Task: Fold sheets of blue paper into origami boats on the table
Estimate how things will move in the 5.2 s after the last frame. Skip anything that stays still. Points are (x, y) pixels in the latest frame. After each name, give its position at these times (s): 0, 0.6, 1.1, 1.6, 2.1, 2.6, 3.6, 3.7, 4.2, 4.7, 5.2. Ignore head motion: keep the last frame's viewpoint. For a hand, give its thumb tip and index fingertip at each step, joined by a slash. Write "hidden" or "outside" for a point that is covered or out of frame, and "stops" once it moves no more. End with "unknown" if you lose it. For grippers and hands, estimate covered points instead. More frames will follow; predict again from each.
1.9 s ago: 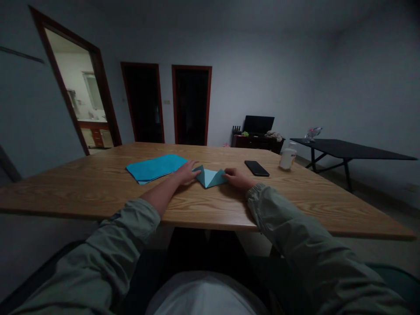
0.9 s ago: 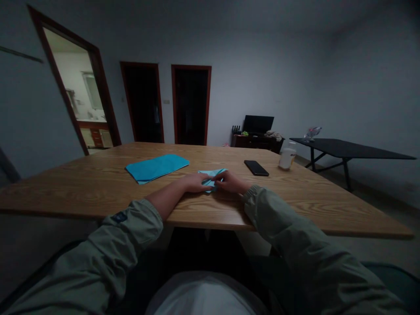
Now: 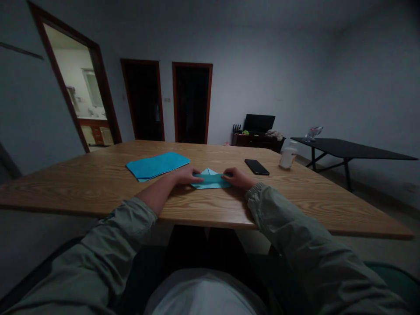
light blue origami paper boat: (210, 179) (210, 176) (210, 177) (209, 179) (213, 168) (211, 155) (212, 175) stops
left hand: (202, 182)/(201, 179) (196, 178)/(193, 173) (194, 174)/(198, 170) (199, 182)/(196, 176) (199, 170)/(195, 166) (207, 158)/(208, 158) (199, 176)/(201, 177) (197, 173)/(200, 173) (196, 176)/(192, 172) (196, 176)/(194, 172) (195, 174)/(197, 171)
right hand: (222, 177)/(223, 178) (225, 176)/(228, 173) (225, 174)/(224, 175) (221, 179)/(224, 177) (225, 170)/(226, 168) (218, 161)/(216, 155) (225, 184)/(223, 178) (226, 180)/(226, 180) (231, 176)/(234, 175) (232, 177)/(230, 172) (229, 175)/(229, 171)

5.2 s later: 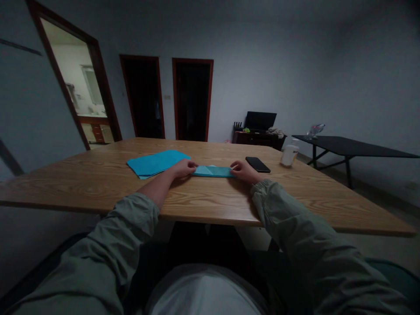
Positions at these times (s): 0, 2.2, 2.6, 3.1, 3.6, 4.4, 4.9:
left hand: (197, 171)/(199, 168) (201, 169)/(199, 171) (211, 156)/(208, 146) (205, 169)/(208, 168) (208, 172)/(208, 173) (209, 178)/(209, 165) (212, 166)/(207, 153)
right hand: (230, 172)/(230, 168) (220, 178)/(221, 173) (223, 162)/(221, 153) (224, 172)/(220, 166) (218, 173)/(222, 179) (214, 174)/(216, 163) (217, 159)/(217, 161)

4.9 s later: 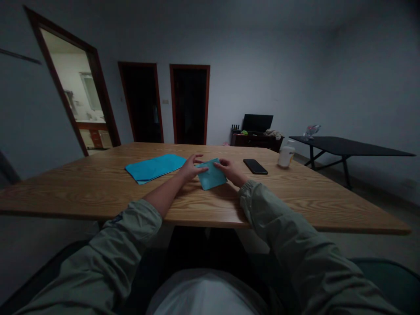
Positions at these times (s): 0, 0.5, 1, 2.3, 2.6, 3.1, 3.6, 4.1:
light blue origami paper boat: (211, 174) (209, 167) (208, 167) (208, 165) (208, 163) (207, 163) (208, 169) (211, 176)
left hand: (208, 170)/(204, 158) (207, 169)/(207, 161) (209, 164)/(207, 165) (201, 158)/(206, 155) (207, 163)/(201, 149) (210, 170)/(207, 164) (207, 171)/(208, 168) (209, 174)/(208, 173)
right hand: (214, 164)/(214, 165) (214, 161)/(213, 161) (213, 161)/(214, 153) (217, 161)/(210, 159) (217, 159)/(212, 155) (211, 166)/(210, 163) (210, 172)/(209, 163) (215, 167)/(213, 165)

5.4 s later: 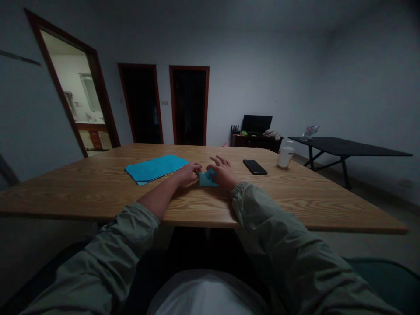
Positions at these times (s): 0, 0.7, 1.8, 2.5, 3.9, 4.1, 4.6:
light blue origami paper boat: (208, 178) (202, 165) (203, 165) (201, 163) (203, 162) (202, 161) (205, 155)
left hand: (199, 176)/(202, 175) (198, 153)/(208, 161) (199, 154)/(205, 160) (192, 149)/(202, 154) (200, 152)/(205, 155) (197, 151)/(203, 154) (186, 150)/(190, 152)
right hand: (214, 175)/(208, 169) (204, 173)/(202, 163) (204, 174)/(198, 163) (199, 170)/(199, 161) (201, 167)/(199, 157) (202, 166)/(202, 155) (214, 165)/(211, 162)

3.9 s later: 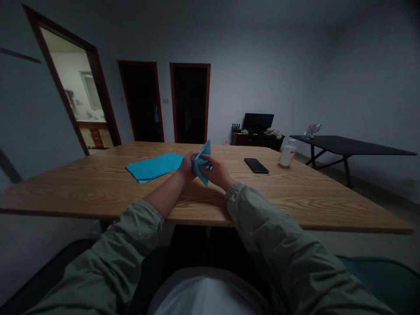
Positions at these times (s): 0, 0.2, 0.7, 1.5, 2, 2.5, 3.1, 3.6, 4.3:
light blue origami paper boat: (201, 164) (200, 163) (203, 157) (223, 170) (221, 171) (223, 167) stops
bright blue paper sheet: (156, 166) (156, 166) (156, 166) (150, 169) (154, 165) (172, 168) (200, 173) (200, 176) (206, 179)
left hand: (199, 152)/(205, 155) (197, 150)/(203, 153) (186, 150)/(190, 152) (175, 171)/(171, 170) (160, 162)/(160, 159) unknown
right hand: (200, 167)/(199, 157) (202, 166)/(202, 155) (213, 165)/(211, 162) (232, 167)/(232, 158) (228, 165)/(228, 157) (216, 167)/(222, 148) (213, 180)/(212, 168) (218, 169)/(218, 162) (211, 176)/(215, 174)

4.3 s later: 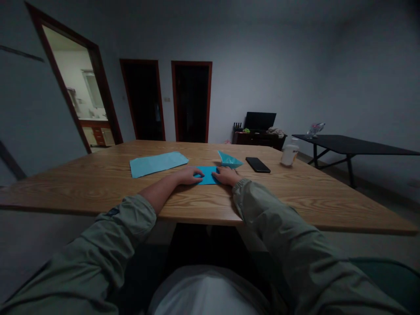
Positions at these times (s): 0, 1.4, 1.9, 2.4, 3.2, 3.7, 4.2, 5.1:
bright blue paper sheet: (207, 175) (199, 164) (203, 170) (204, 179) (208, 177) (202, 175) (203, 167) (200, 170)
left hand: (202, 180)/(204, 177) (194, 160)/(192, 156) (190, 160)/(192, 160) unknown
right hand: (212, 173)/(216, 171) (215, 162)/(219, 158) (218, 166)/(213, 164) (215, 172)/(211, 170) (218, 174)/(217, 175) (208, 170)/(211, 164) (218, 162)/(217, 163) (220, 175)/(214, 172)

